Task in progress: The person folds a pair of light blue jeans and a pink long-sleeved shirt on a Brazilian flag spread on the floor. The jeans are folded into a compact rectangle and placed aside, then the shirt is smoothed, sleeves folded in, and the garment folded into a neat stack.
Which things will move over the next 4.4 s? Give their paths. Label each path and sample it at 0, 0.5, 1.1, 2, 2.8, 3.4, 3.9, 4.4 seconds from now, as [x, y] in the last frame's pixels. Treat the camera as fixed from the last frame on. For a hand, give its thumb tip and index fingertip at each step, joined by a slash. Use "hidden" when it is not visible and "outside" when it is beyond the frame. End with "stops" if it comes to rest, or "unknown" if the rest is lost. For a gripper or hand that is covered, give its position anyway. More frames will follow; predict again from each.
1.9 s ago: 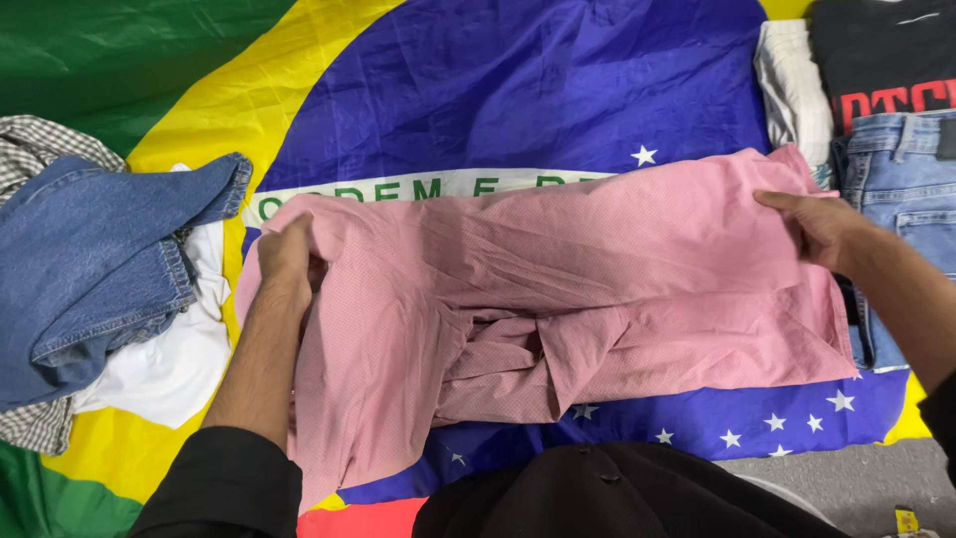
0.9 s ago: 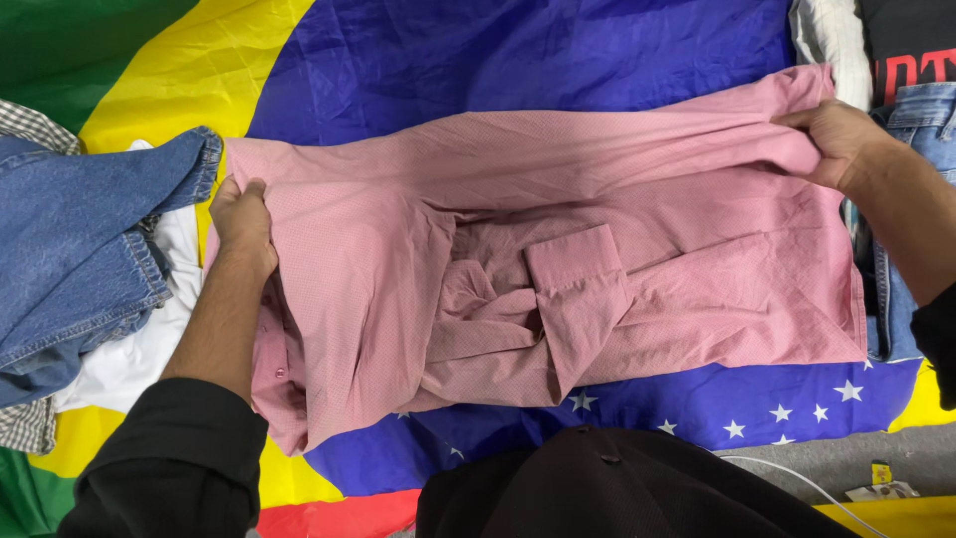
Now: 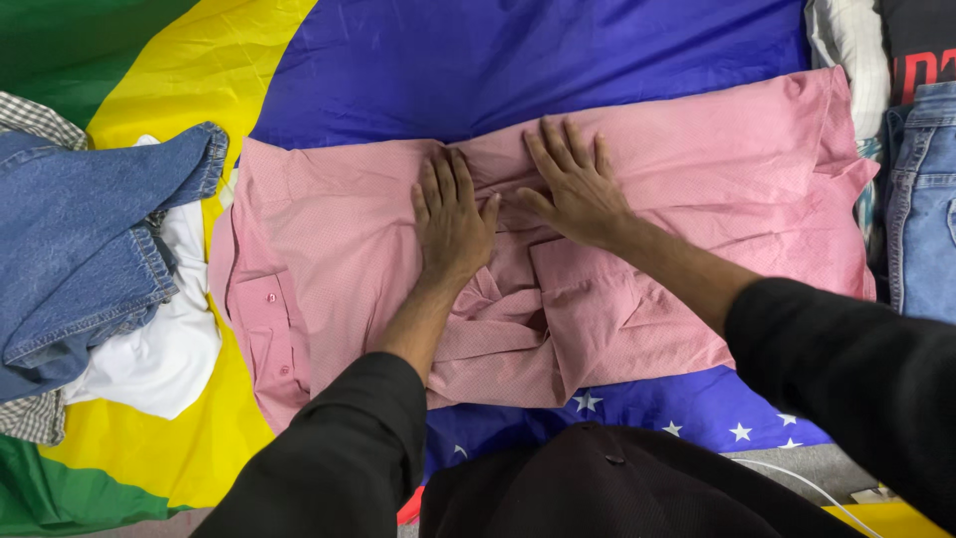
pink long-sleeved shirt: [535, 263] [542, 269] [562, 294] [584, 284] [584, 284] [558, 259] [569, 265] [555, 273]
left hand: [500, 192]/[454, 146] [397, 185]/[359, 159] [335, 349]/[324, 354] [447, 322]/[442, 293] [488, 336]/[484, 298] [349, 229]/[336, 226] [382, 170]/[330, 196] [343, 189]/[310, 206]
right hand: [519, 195]/[532, 130] [625, 146]/[648, 96] [535, 374]/[518, 347] [512, 421]/[496, 375] [502, 400]/[496, 378] [688, 296]/[676, 259] [780, 113]/[787, 137] [767, 128]/[775, 150]

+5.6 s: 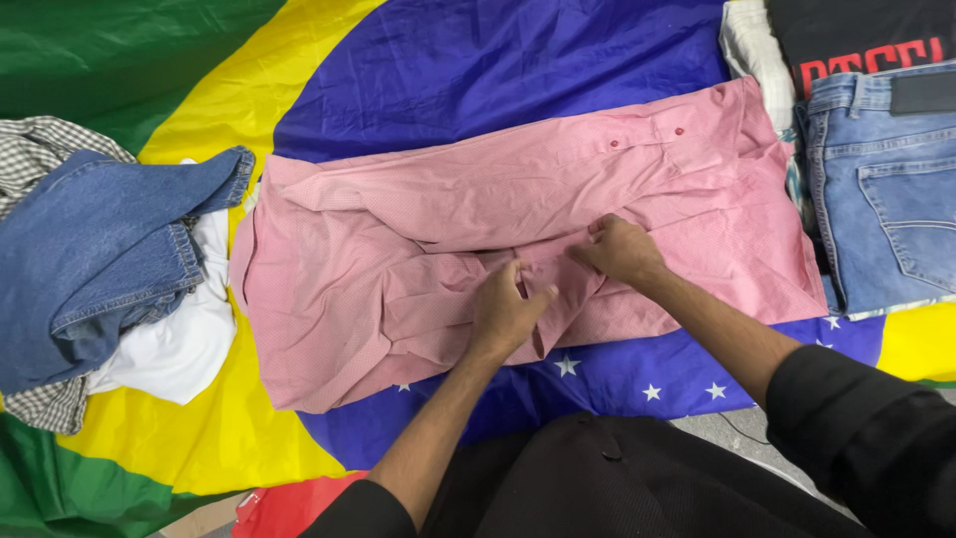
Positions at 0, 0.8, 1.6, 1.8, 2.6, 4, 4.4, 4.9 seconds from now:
pink long-sleeved shirt: [526, 247] [521, 248] [527, 236] [528, 236] [527, 224] [526, 234] [529, 233] [533, 222]
left hand: [555, 289]/[528, 266] [410, 166]/[422, 157] [283, 246]/[279, 253] [322, 270]/[308, 284] [315, 245]/[301, 243] [521, 285]/[501, 251] [487, 305]/[472, 278] [468, 250]/[458, 206]
right hand: [571, 251]/[595, 245] [556, 136]/[524, 118] [732, 221]/[734, 214] [712, 215]/[728, 195] [754, 155]/[757, 164] [750, 242]/[763, 230] [700, 208]/[716, 205] [771, 164]/[774, 152]

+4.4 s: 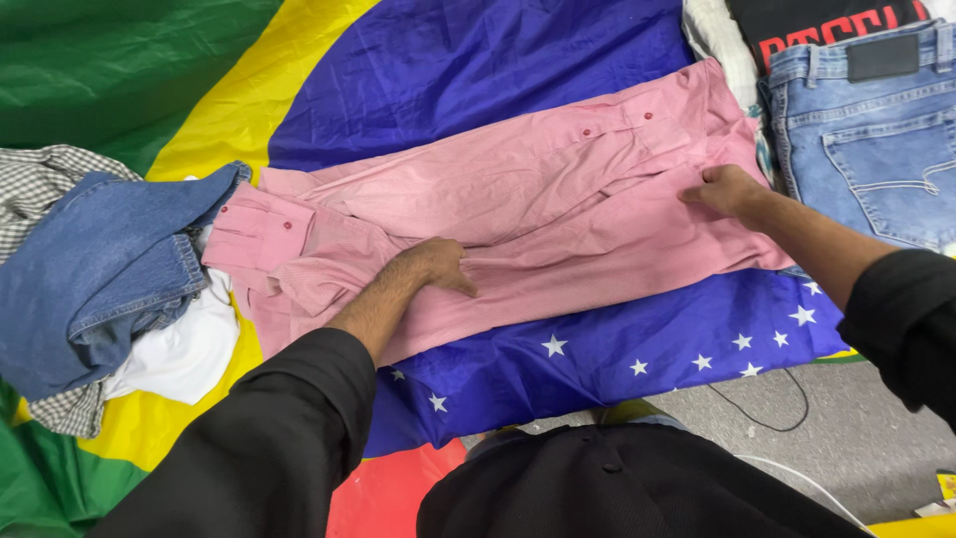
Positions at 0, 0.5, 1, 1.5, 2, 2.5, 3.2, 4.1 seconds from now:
left hand: [472, 298]/[457, 272] [447, 244]/[435, 202] [312, 360]/[314, 369] [276, 370]/[281, 363] [317, 333]/[273, 327] [393, 295]/[388, 277] [457, 268]/[444, 265] [326, 364]/[335, 374]
right hand: [680, 189]/[697, 185] [741, 139]/[744, 127] [757, 214]/[756, 224] [773, 225]/[768, 220] [771, 237]/[773, 239] [795, 246]/[813, 239] [695, 161]/[703, 168] [734, 221]/[737, 229]

